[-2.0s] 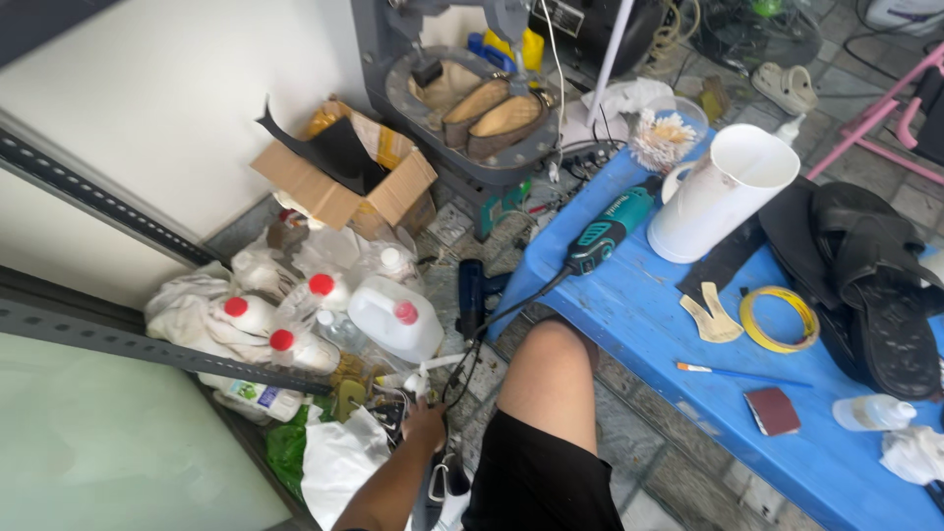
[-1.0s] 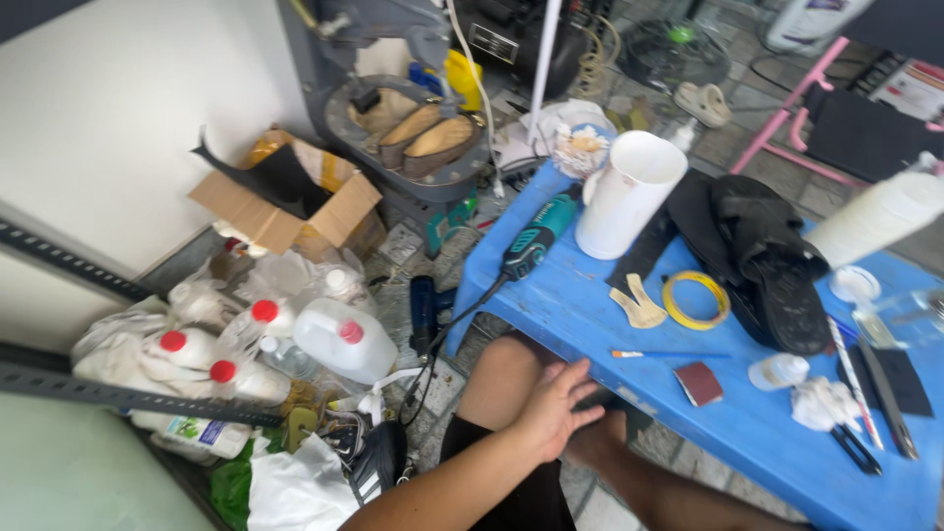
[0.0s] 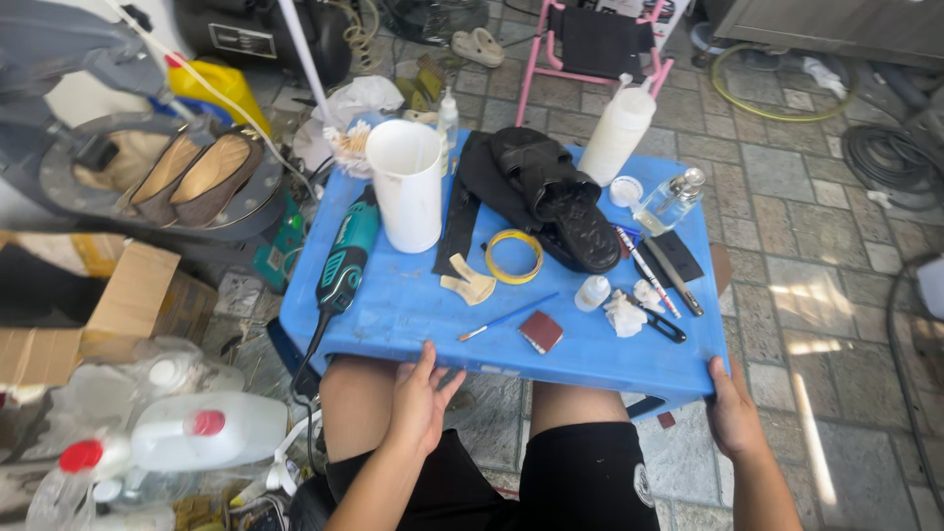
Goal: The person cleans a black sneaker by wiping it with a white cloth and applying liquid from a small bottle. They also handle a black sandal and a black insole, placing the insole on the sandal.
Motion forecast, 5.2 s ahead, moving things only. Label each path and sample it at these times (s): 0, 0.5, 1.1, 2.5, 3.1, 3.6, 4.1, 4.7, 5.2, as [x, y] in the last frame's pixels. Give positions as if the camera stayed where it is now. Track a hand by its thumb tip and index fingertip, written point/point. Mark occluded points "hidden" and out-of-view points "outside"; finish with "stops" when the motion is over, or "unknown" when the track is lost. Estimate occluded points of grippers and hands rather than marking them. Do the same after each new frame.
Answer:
blue plastic table: [504, 273] [495, 252] [500, 272] stops
black rubber insole piece: [487, 177] [487, 177] [487, 177] [465, 297] [474, 322] [474, 309] [473, 295] [469, 287] [471, 282]
small clear dropper bottle: [593, 292] [593, 292] [593, 292] [593, 292] [593, 292] [593, 292] [565, 310] [694, 222] [682, 207]
left hand: [427, 345]/[434, 345] [421, 347]/[430, 346] [495, 344]/[489, 337] [437, 300]/[424, 277] [434, 303]/[434, 282] [441, 292]/[438, 273] [503, 330]/[449, 260] [501, 328]/[457, 252] [500, 322]/[461, 250]
right hand: [718, 358]/[705, 346] [703, 335]/[694, 325] [725, 297]/[733, 287] [576, 278]/[575, 226] [530, 310]/[537, 264] [544, 311]/[543, 267] [558, 330]/[568, 283] [682, 235]/[707, 209] [614, 273]/[630, 240]

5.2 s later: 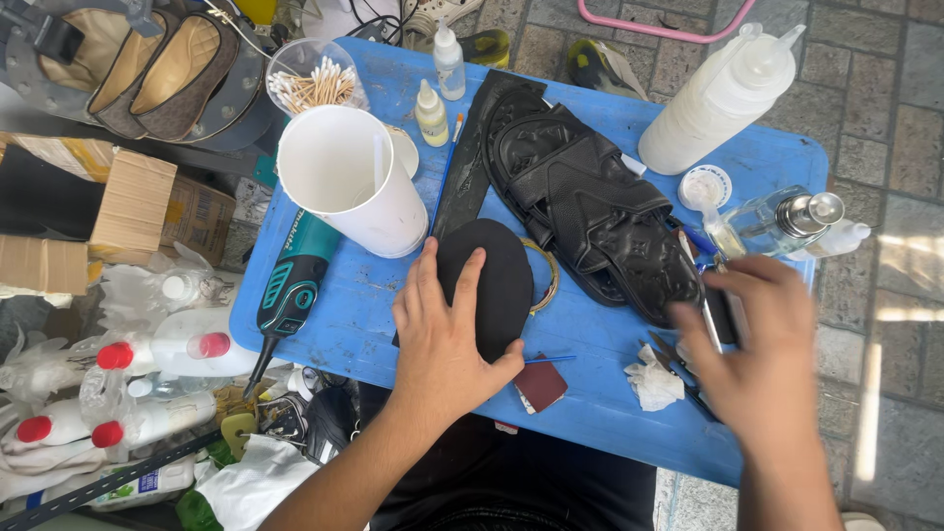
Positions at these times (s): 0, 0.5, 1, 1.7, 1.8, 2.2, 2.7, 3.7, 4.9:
black rubber insole piece: [484, 292] [486, 295] [485, 288] [492, 277] [489, 284] [513, 296] [627, 191] [629, 195] [624, 188]
black sandal: [602, 214] [631, 200] [624, 258] [618, 258] [620, 259] [617, 278] stops
left hand: [516, 346]/[475, 250] [533, 361]/[476, 255] [524, 348]/[475, 249] [529, 333]/[490, 240] [526, 335]/[489, 244] [497, 325]/[529, 225] [550, 231]/[552, 191] [579, 264]/[570, 239] [592, 273]/[595, 227]
right hand: [688, 314]/[728, 276] [657, 295]/[666, 258] [651, 356]/[638, 308] [624, 346]/[656, 309] [631, 345]/[665, 314] [623, 334]/[639, 301] [676, 254]/[703, 212] [648, 271]/[677, 243] [645, 262]/[665, 237]

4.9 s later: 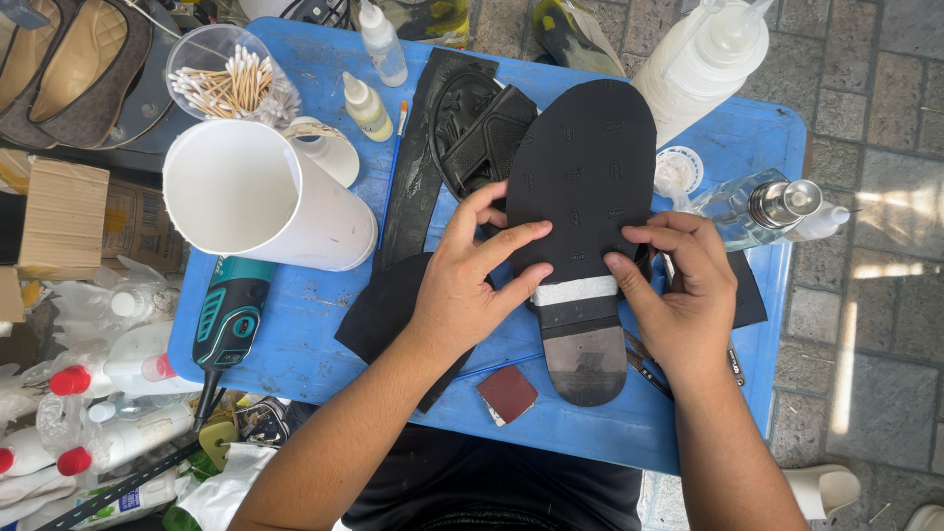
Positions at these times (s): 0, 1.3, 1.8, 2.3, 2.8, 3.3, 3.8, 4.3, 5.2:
black rubber insole piece: [583, 180] [572, 181] [569, 178] [575, 196] [575, 196] [575, 196] [575, 196] [575, 196] [572, 137]
tall white plastic cup: [267, 195] [267, 195] [267, 195] [267, 195] [267, 203] [228, 281] [230, 298] stops
glass bottle with metal cap: [749, 211] [749, 211] [749, 211] [749, 211] [751, 217] [759, 222] [353, 204] [334, 208] [317, 210]
left hand: [551, 277]/[549, 230] [550, 283]/[575, 271] [546, 281]/[576, 269] [479, 324]/[491, 306] [350, 242]/[204, 186] [310, 307]/[192, 251] [316, 344]/[160, 313] [379, 394]/[363, 381] [501, 191]/[485, 171]
right hand: [608, 261]/[627, 234] [593, 272]/[611, 243] [634, 277]/[664, 256] [728, 246]/[853, 196] [725, 240]/[809, 211] [723, 242]/[816, 211] [353, 252]/[364, 132] [335, 257]/[318, 152] [617, 235]/[666, 180]

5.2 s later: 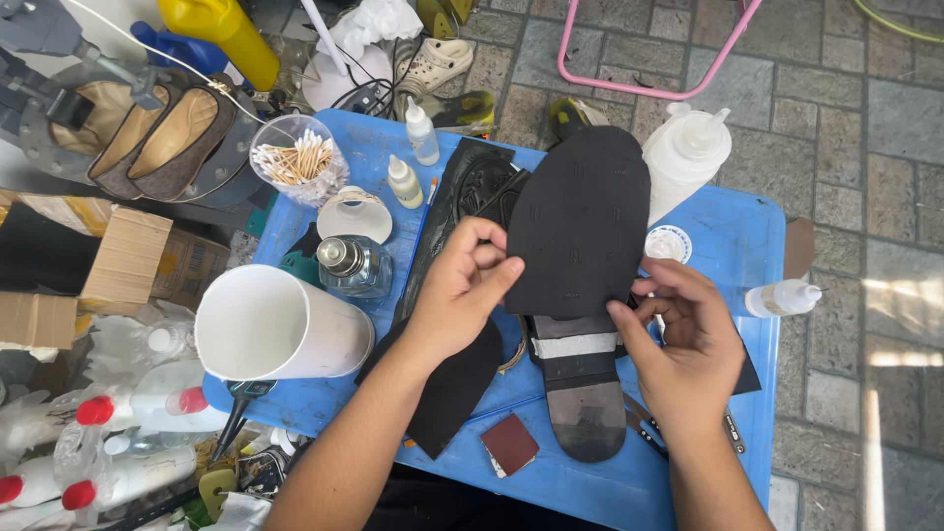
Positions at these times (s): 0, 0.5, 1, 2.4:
black rubber insole piece: [578, 224] [582, 232] [579, 249] [454, 254]
black rubber insole piece: [447, 383] [447, 383] [447, 383] [444, 404]
left hand: [516, 265]/[503, 247] [531, 291]/[513, 253] [549, 294]/[526, 248] [424, 267]/[427, 243]
right hand: [617, 310]/[658, 265] [627, 311]/[654, 274] [619, 316]/[640, 288] [450, 453]/[456, 420]

